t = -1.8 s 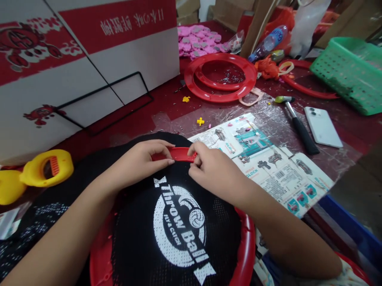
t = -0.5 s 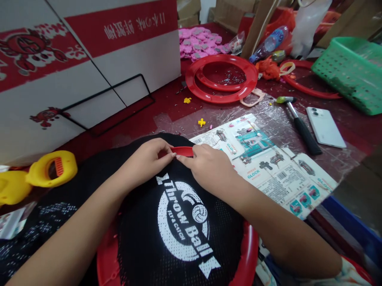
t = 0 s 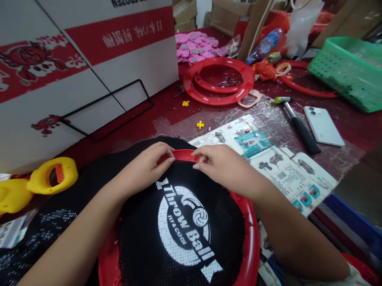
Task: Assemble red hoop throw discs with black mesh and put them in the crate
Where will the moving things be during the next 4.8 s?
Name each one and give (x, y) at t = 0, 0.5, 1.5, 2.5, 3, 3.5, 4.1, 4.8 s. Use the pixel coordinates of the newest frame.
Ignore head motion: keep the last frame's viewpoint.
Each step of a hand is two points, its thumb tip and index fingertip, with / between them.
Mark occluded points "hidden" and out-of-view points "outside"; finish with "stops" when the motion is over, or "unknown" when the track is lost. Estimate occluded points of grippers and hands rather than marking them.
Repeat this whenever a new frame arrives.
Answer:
red hoop with black Throw Ball mesh: (179, 230) (179, 231) (181, 229) (182, 227) (181, 224) (182, 229) (184, 222) (184, 221)
left hand: (174, 157)/(175, 159) (179, 171)/(184, 160) (184, 152)/(178, 158) (182, 151)/(178, 157) (179, 151)/(176, 156) (178, 157)/(176, 159) (185, 153)/(179, 158) (184, 150)/(178, 157)
right hand: (196, 162)/(190, 156) (197, 154)/(195, 160) (197, 152)/(196, 155) (199, 153)/(197, 157) (201, 160)/(205, 167) (197, 170)/(198, 175) (195, 159)/(196, 162) (198, 154)/(196, 157)

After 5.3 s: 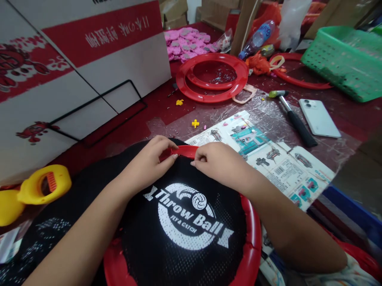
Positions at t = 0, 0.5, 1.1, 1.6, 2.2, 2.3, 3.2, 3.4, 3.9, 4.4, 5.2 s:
red hoop with black Throw Ball mesh: (183, 222) (184, 222) (183, 222) (182, 223) (173, 220) (171, 222) (173, 223) (172, 223) (173, 224) (173, 223) (177, 224)
left hand: (178, 154)/(179, 152) (184, 162)/(189, 153) (182, 162)/(190, 156) (183, 163)/(190, 154) (161, 163)/(166, 148) (157, 164)/(164, 149) (176, 174)/(185, 156) (175, 174)/(184, 157) (176, 172)/(185, 156) (175, 172)/(184, 156) (185, 158)/(184, 162)
right hand: (195, 161)/(199, 167) (198, 148)/(198, 154) (197, 149)/(197, 155) (197, 150)/(197, 156) (196, 168)/(201, 171) (193, 169)/(199, 173) (192, 154)/(192, 157) (192, 153)/(191, 156) (192, 152)/(191, 156) (199, 160)/(201, 166) (198, 161)/(195, 163)

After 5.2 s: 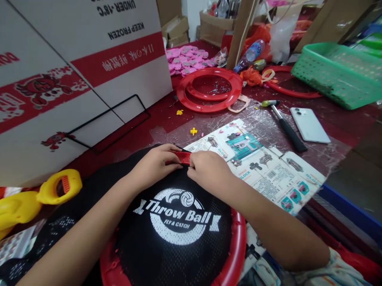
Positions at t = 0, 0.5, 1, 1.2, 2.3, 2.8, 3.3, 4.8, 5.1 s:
left hand: (182, 163)/(181, 166) (182, 156)/(177, 160) (182, 156)/(178, 161) (182, 156)/(177, 162) (181, 159)/(180, 163) (181, 157)/(179, 162) (182, 161)/(185, 157) (118, 132)/(125, 141) unknown
right hand: (194, 165)/(192, 167) (190, 160)/(187, 161) (192, 161)/(185, 162) (193, 162)/(187, 163) (199, 160)/(193, 152) (203, 167)/(208, 170) (211, 164)/(211, 167) (205, 157)/(207, 159) (196, 150)/(199, 148)

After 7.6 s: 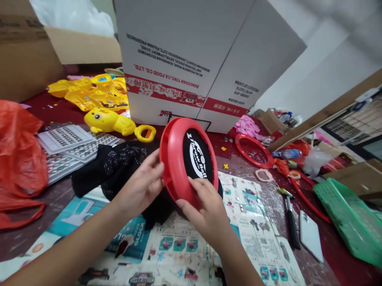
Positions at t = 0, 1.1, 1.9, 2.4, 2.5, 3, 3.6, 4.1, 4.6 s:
red hoop with black Throw Ball mesh: (186, 164) (175, 168) (168, 167) (170, 167) (170, 167) (172, 166) (178, 165) (208, 265) outside
red plastic cover ring: (192, 163) (167, 164) (152, 170) (154, 170) (155, 170) (156, 168) (167, 165) hidden hidden
left hand: (167, 160)/(169, 148) (184, 206)/(156, 150) (180, 202)/(152, 148) (181, 204)/(153, 150) (181, 205)/(153, 150) (181, 204)/(157, 152) (169, 172)/(164, 165) (158, 246)/(171, 227) unknown
right hand: (177, 200)/(182, 177) (199, 214)/(199, 194) (194, 206)/(192, 191) (196, 209)/(192, 197) (196, 209)/(192, 197) (191, 210)/(188, 201) (173, 219)/(167, 208) (281, 249)/(290, 250) outside/(268, 280)

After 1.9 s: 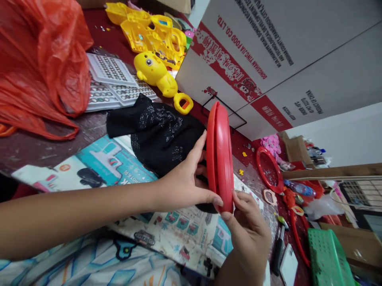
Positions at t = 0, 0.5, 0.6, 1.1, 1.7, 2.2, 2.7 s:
red hoop with black Throw Ball mesh: (215, 157) (216, 158) (216, 158) (217, 158) (222, 159) outside hidden
red plastic cover ring: (224, 159) (223, 159) (224, 159) (225, 158) (235, 160) hidden hidden
left hand: (225, 202)/(206, 129) (224, 204)/(203, 131) (224, 205)/(203, 131) (225, 205)/(205, 135) (216, 163)/(205, 152) (187, 233)/(211, 223) unknown
right hand: (223, 207)/(233, 194) (222, 210)/(229, 199) (222, 211)/(227, 199) (217, 209)/(220, 200) (196, 208)/(196, 196) outside outside

